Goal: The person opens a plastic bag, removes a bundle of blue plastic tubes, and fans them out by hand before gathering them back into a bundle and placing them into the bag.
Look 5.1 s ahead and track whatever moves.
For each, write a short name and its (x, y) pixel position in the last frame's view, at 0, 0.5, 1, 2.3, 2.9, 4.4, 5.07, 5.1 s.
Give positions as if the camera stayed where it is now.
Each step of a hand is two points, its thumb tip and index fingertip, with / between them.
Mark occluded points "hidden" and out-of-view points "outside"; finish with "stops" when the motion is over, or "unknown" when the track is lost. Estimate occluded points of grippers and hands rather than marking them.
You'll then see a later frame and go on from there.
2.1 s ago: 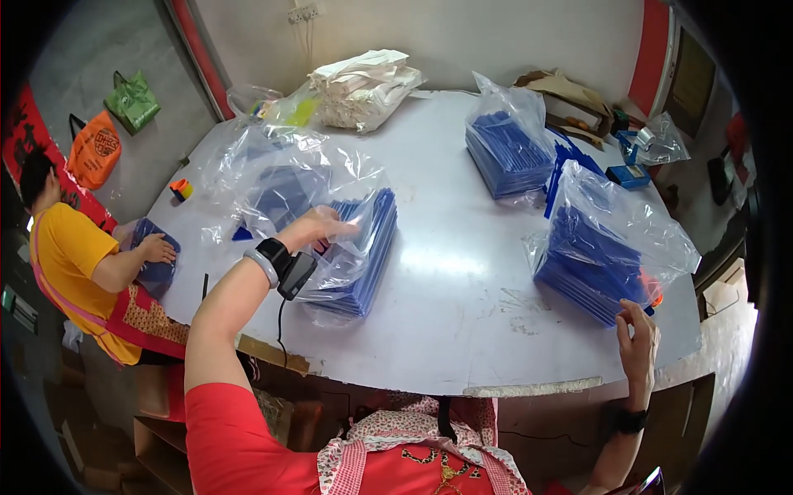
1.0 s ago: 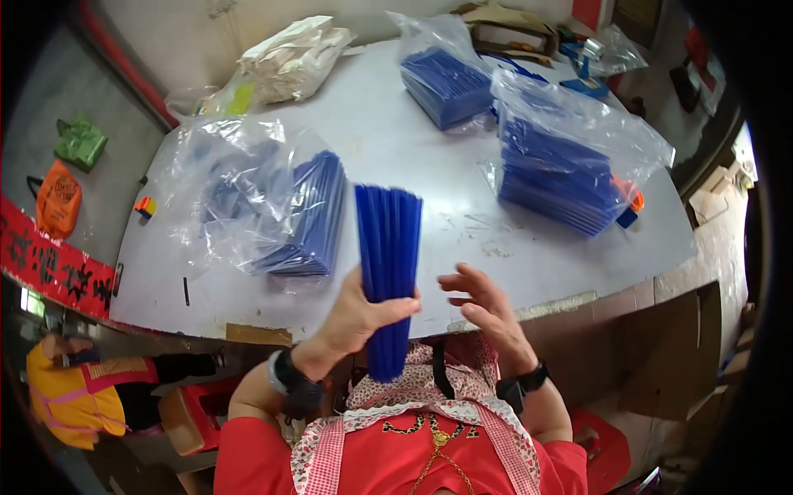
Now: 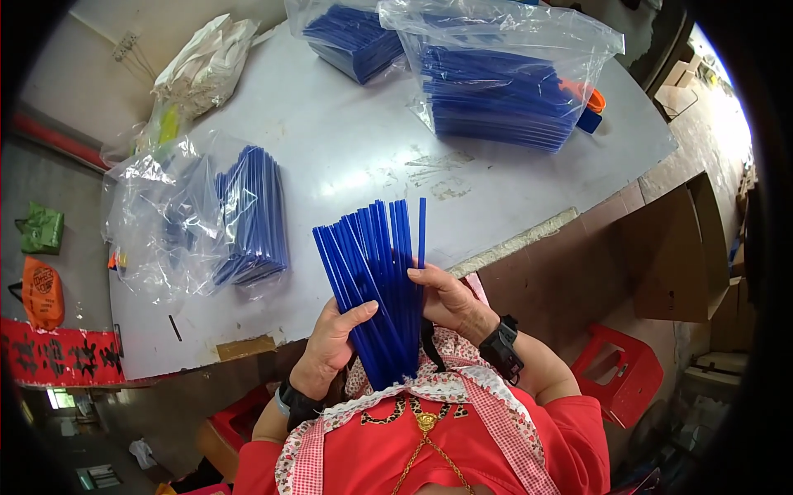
left hand: (374, 304)/(375, 284) (361, 308)/(366, 285) (357, 314)/(364, 285) (356, 316)/(362, 285) (412, 309)/(401, 274) (377, 278)/(370, 257) (368, 287)/(361, 262) (367, 287)/(361, 263)
right hand: (410, 269)/(387, 256) (414, 268)/(390, 255) (417, 270)/(392, 259) (434, 259)/(400, 257) (390, 265)/(391, 233) (406, 304)/(392, 291) (413, 303)/(395, 292) (413, 303)/(395, 292)

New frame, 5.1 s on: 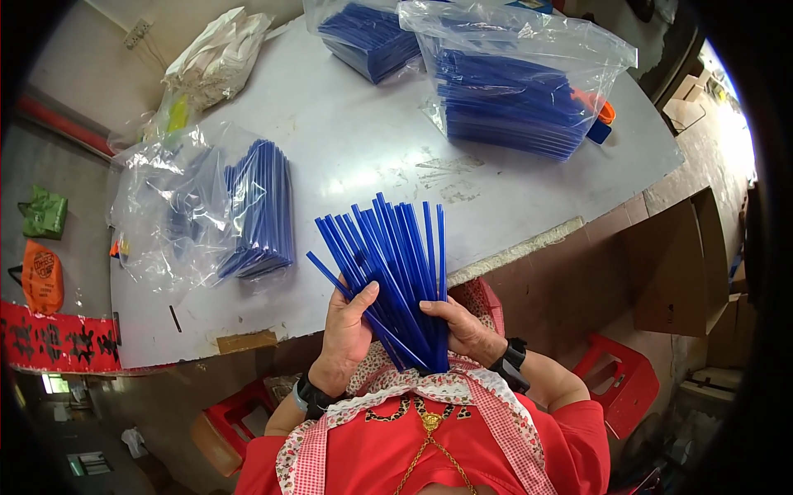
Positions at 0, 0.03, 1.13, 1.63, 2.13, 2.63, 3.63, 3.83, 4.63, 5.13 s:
bundle of blue plastic tubes: (396, 285) (396, 285) (402, 284) (403, 287) (403, 287) (404, 288) (374, 279) (373, 289) (333, 199) outside
left hand: (375, 286)/(369, 261) (374, 286)/(368, 262) (366, 287)/(363, 259) (365, 290)/(364, 263) (362, 293)/(358, 267) (364, 293)/(362, 266) (374, 273)/(382, 248) (370, 284)/(380, 246) (364, 218)/(359, 167) outside
right hand: (418, 304)/(400, 292) (419, 304)/(400, 292) (427, 298)/(407, 286) (428, 297)/(411, 284) (436, 294)/(410, 292) (427, 301)/(409, 288) (392, 323)/(401, 279) (401, 321)/(393, 300) (430, 307)/(418, 292) (440, 309)/(427, 300)

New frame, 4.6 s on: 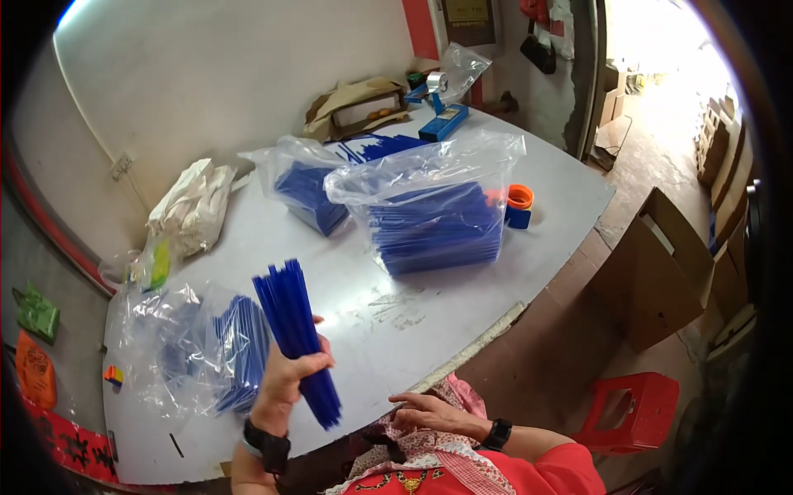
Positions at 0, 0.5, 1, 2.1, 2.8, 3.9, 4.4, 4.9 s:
bundle of blue plastic tubes: (299, 343) (365, 149) (386, 200) hidden hidden hidden hidden hidden
left hand: (323, 354)/(315, 317) (368, 155)/(376, 149) (402, 222)/(414, 202) (343, 210)/(339, 212) (307, 157)/(318, 164) (362, 207)/(376, 205) (300, 233)/(312, 232) unknown
right hand: (399, 412)/(389, 404) (413, 413)/(402, 409) (451, 358)/(441, 348) (493, 157)/(503, 140) (529, 148)/(520, 145) (485, 190)/(479, 190) (450, 264)/(448, 252) (439, 349)/(431, 340)

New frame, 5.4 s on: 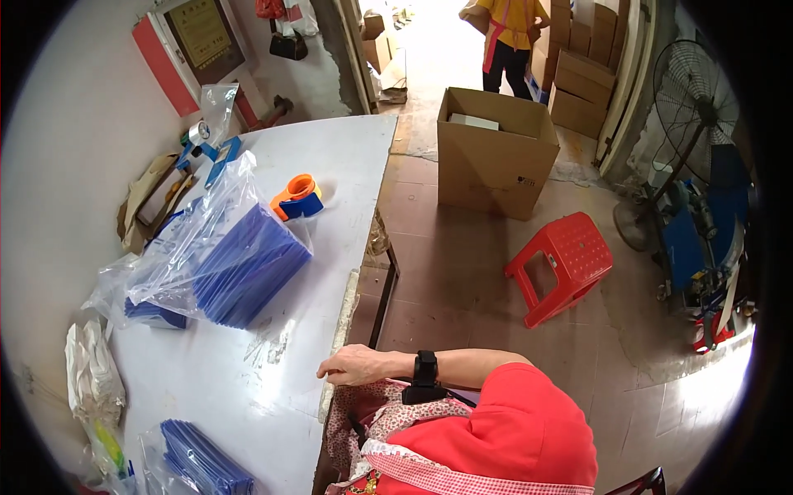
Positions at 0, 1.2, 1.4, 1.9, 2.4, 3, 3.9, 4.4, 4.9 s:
bundle of blue plastic tubes: hidden hidden hidden hidden (151, 484) (289, 424) (305, 435) (302, 435) (300, 430)
crumpled clear plastic bag with some blue tubes: (155, 470) (167, 491) (158, 472) (160, 476) (152, 462) stops
left hand: outside (203, 486)/(198, 475) (194, 487)/(200, 485) (197, 487)/(188, 487) (161, 478)/(151, 480) (300, 421)/(282, 404) (311, 442)/(306, 429) (308, 452)/(298, 435) (309, 451)/(296, 435)
right hand: (331, 379)/(321, 376) (338, 380)/(333, 379) (335, 378)/(330, 379) (331, 379)/(326, 380) (333, 385)/(326, 384) (279, 408)/(257, 378) (297, 400)/(291, 412) (304, 403)/(296, 412) (308, 397)/(295, 405)

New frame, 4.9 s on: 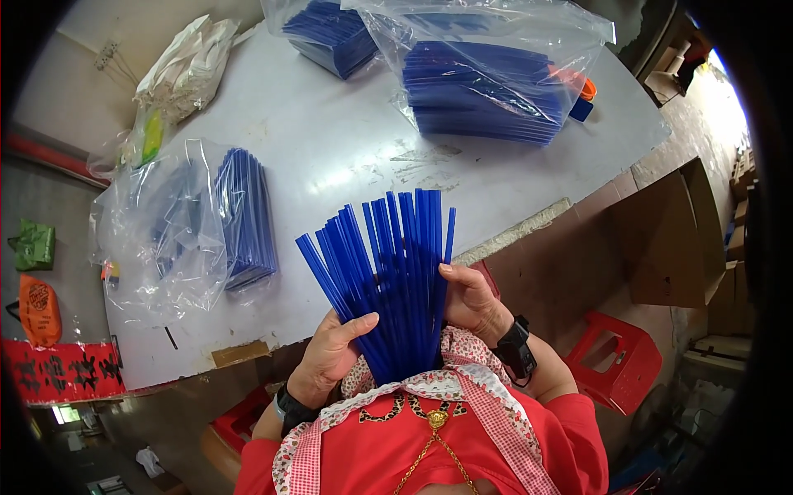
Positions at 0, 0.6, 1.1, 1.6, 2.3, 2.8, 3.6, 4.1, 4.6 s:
left hand: (377, 316)/(376, 283) (381, 295)/(385, 271) (375, 305)/(377, 281) (380, 316)/(376, 287) (372, 314)/(367, 281) (372, 311)/(368, 279) (379, 311)/(374, 279) (370, 326)/(377, 278) (409, 305)/(394, 259)
right hand: (438, 265)/(406, 253) (424, 259)/(407, 249) (427, 277)/(406, 265) (440, 286)/(415, 268) (443, 271)/(411, 266) (437, 273)/(409, 268) (416, 291)/(397, 271) (424, 288)/(407, 269) (393, 264)/(387, 232)

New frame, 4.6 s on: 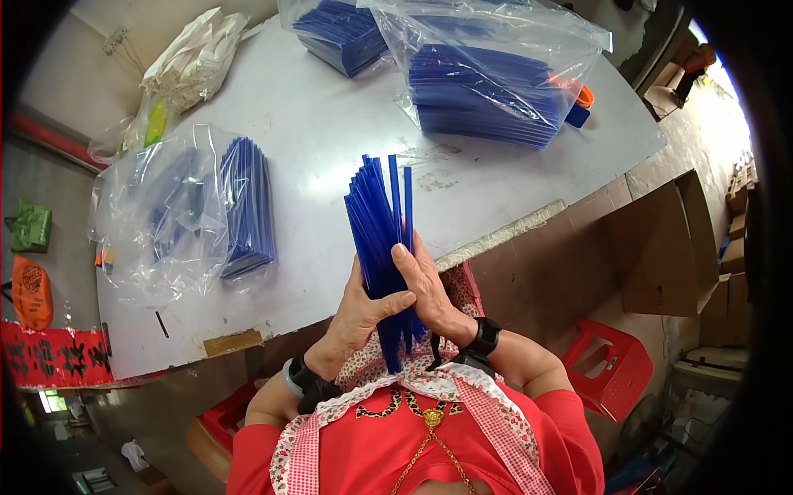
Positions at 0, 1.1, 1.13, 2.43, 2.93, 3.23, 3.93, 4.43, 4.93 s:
bundle of blue plastic tubes: (385, 260) (368, 291) (368, 291) (367, 293) (369, 294) (367, 296) (375, 269) (356, 322) (368, 354)
left hand: (407, 293)/(393, 249) (374, 314)/(377, 287) (372, 314)/(374, 287) (351, 320)/(345, 288) (371, 319)/(359, 286) (361, 319)/(353, 288) (377, 307)/(389, 276) (352, 272)/(392, 329) (364, 329)/(385, 361)
right hand: (393, 252)/(387, 223) (395, 242)/(369, 243) (398, 240)/(370, 242) (437, 228)/(375, 243) (425, 228)/(370, 243) (431, 228)/(372, 243) (434, 239)/(466, 171) (394, 319)/(366, 293) (422, 359)/(398, 330)

